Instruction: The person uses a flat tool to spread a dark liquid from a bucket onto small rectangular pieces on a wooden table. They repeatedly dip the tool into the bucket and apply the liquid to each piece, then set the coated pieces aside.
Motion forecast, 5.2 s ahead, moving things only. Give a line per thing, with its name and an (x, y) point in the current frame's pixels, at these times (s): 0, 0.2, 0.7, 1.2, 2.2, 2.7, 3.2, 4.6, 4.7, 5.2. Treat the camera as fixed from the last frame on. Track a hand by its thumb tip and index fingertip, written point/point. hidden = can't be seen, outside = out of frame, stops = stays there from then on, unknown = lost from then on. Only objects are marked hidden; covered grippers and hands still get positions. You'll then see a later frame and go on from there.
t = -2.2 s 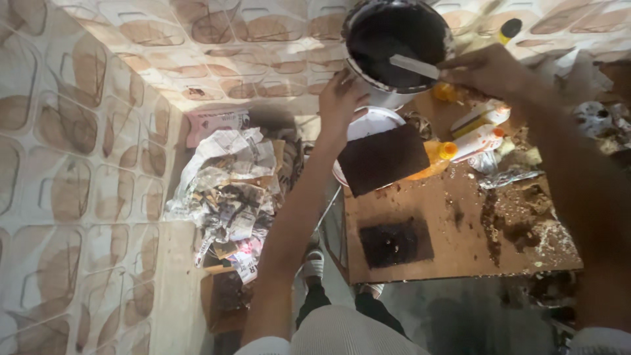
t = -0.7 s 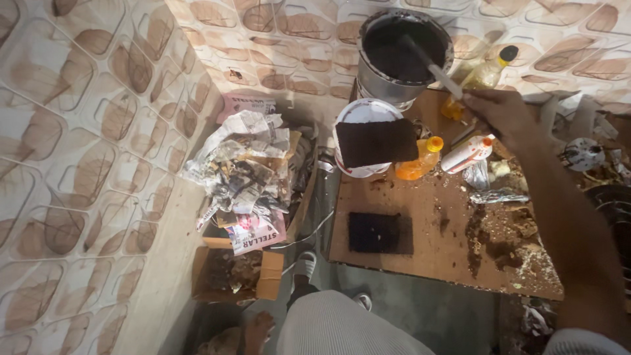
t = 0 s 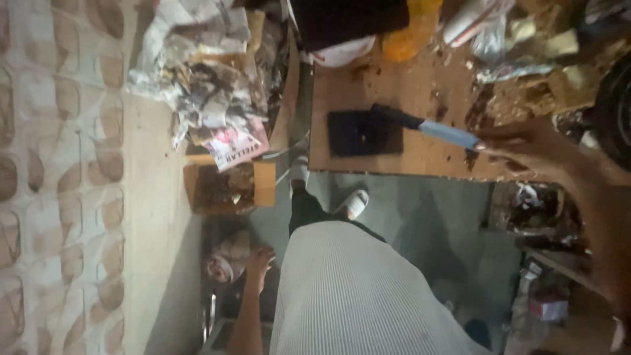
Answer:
long palette knife: (446, 133) (424, 155) (401, 173) (386, 181) (402, 171) (393, 181) (395, 169) (393, 175) stops
left hand: (270, 248)/(272, 245) (269, 260)/(272, 257) (262, 245)/(261, 236) (237, 210)/(239, 207) (227, 211)/(228, 210) (232, 211)/(234, 213) (228, 203)/(228, 204) (221, 203)/(225, 200) (216, 202)/(219, 199) (218, 200)/(220, 197)
right hand: (489, 141)/(479, 135) (451, 170)/(449, 162) (417, 196)/(418, 193) (387, 208)/(391, 200) (395, 199)/(403, 190) (383, 208)/(392, 202) stops

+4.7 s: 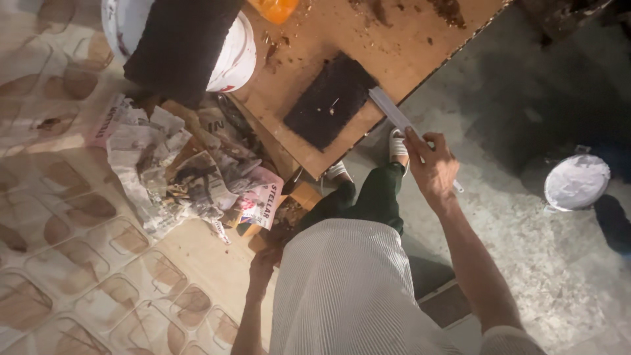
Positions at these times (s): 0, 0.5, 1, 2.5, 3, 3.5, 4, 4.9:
long palette knife: (393, 113) (391, 118) (371, 140) (382, 139) (364, 144) (350, 158) (366, 112) (412, 76)
dark rectangular cake layer: (182, 41) (182, 41) (182, 41) (182, 41) (182, 41) (182, 41) (164, 54) (205, 14)
left hand: (272, 254)/(274, 248) (272, 252)/(274, 247) (275, 249)/(276, 249) (274, 245)/(275, 242) (278, 244)/(282, 238) (276, 218)/(274, 213) (182, 92)/(165, 84) (184, 25)/(172, 20)
right hand: (408, 145)/(408, 134) (405, 151)/(407, 139) (394, 162)/(388, 158) (406, 160)/(403, 145) (389, 166)/(382, 150) (377, 182)/(365, 167) (388, 162)/(390, 145) (433, 129)/(435, 111)

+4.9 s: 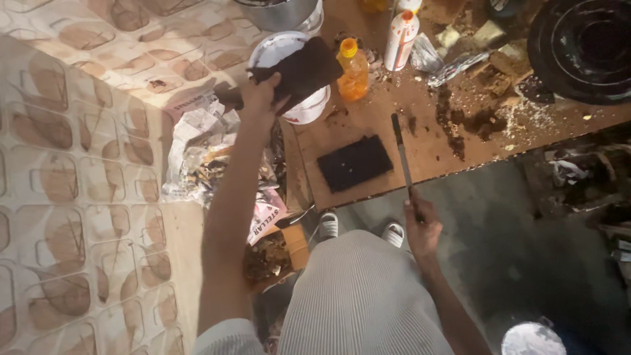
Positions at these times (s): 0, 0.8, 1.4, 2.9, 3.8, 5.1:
long palette knife: (404, 163) (352, 79) (407, 79) (394, 128) (388, 163) (352, 187)
dark rectangular cake layer: (298, 73) (287, 81) (325, 135) (336, 163) stops
left hand: (277, 74)/(270, 69) (263, 97)/(261, 88) (297, 137)/(299, 125) (316, 184)/(307, 171) (347, 179)/(341, 155) (313, 191)/(307, 183)
right hand: (408, 203)/(413, 192) (320, 87)/(322, 91) (355, 123)/(362, 121) (369, 162)/(379, 159) (394, 189)/(406, 181) (371, 210)/(369, 205)

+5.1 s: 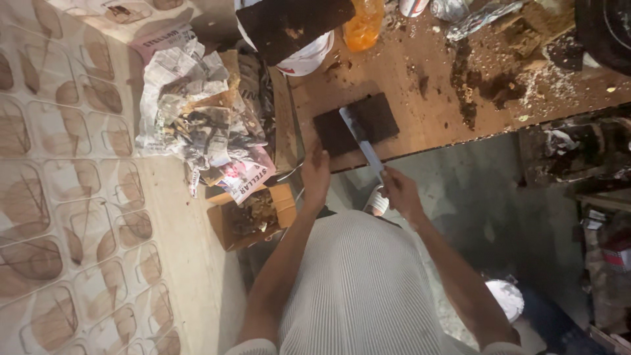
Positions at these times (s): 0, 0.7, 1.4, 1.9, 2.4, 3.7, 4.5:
long palette knife: (366, 148) (364, 162) (363, 162) (359, 151) (352, 155) (448, 102) (452, 92)
left hand: (324, 151)/(316, 141) (321, 151)/(316, 140) (316, 151)/(315, 143) (307, 147)/(317, 142) (307, 149)/(319, 142) outside outside
right hand: (385, 174)/(382, 168) (383, 183)/(379, 176) (379, 187)/(377, 172) (381, 189)/(374, 167) (379, 187)/(369, 168) (438, 143)/(449, 122) (443, 136)/(453, 116)

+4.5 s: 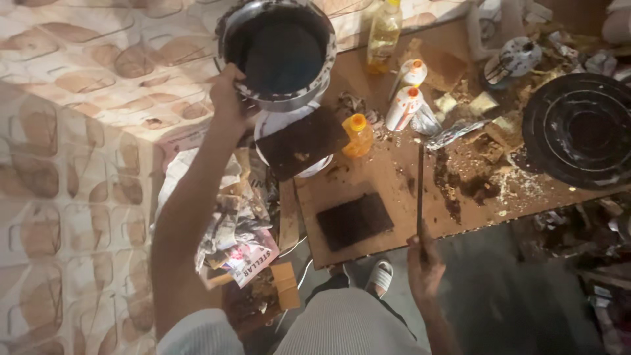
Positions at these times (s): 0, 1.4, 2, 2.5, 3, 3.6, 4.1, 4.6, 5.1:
long palette knife: (420, 202) (426, 241) (408, 243) (408, 234) (395, 262) (370, 259) (385, 238) (398, 245) (388, 249)
metal pot of dark liquid: (276, 55) (298, 251) (295, 250) (296, 248) (297, 248) (298, 251) (313, 256) (310, 272) (264, 154)
left hand: (240, 71)/(241, 74) (264, 269)/(259, 266) (262, 265)/(263, 268) (261, 264)/(263, 267) (260, 265)/(263, 267) (263, 269)/(262, 263) (275, 274)/(274, 268) (273, 290)/(276, 277) (204, 190)/(213, 175)
right hand: (416, 240)/(424, 222) (424, 279)/(421, 266) (412, 280)/(414, 270) (415, 282)/(420, 274) (411, 285)/(411, 270) (404, 283)/(393, 267) (421, 261)/(407, 250) (415, 262)/(411, 249) (401, 276)/(404, 265)

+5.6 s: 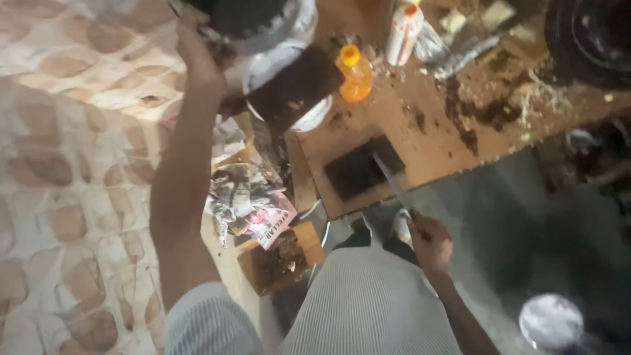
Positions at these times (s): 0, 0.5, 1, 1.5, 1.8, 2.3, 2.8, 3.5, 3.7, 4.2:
long palette knife: (393, 184) (393, 200) (398, 203) (396, 190) (404, 177) (410, 161) (377, 189) (359, 195) (368, 193) (354, 196)
left hand: (198, 13)/(208, 23) (209, 18)/(227, 13) (208, 19)/(222, 16) (203, 32)/(205, 30) (219, 148)/(229, 140) (311, 191)/(303, 191) stops
right hand: (409, 223)/(416, 211) (396, 238)/(403, 225) (416, 227)/(412, 217) (410, 224)/(409, 211) (417, 208)/(417, 195) (421, 190)/(422, 179) (394, 217)/(392, 205) (374, 225)/(372, 212) (378, 223)/(376, 211) (368, 224)/(365, 211)

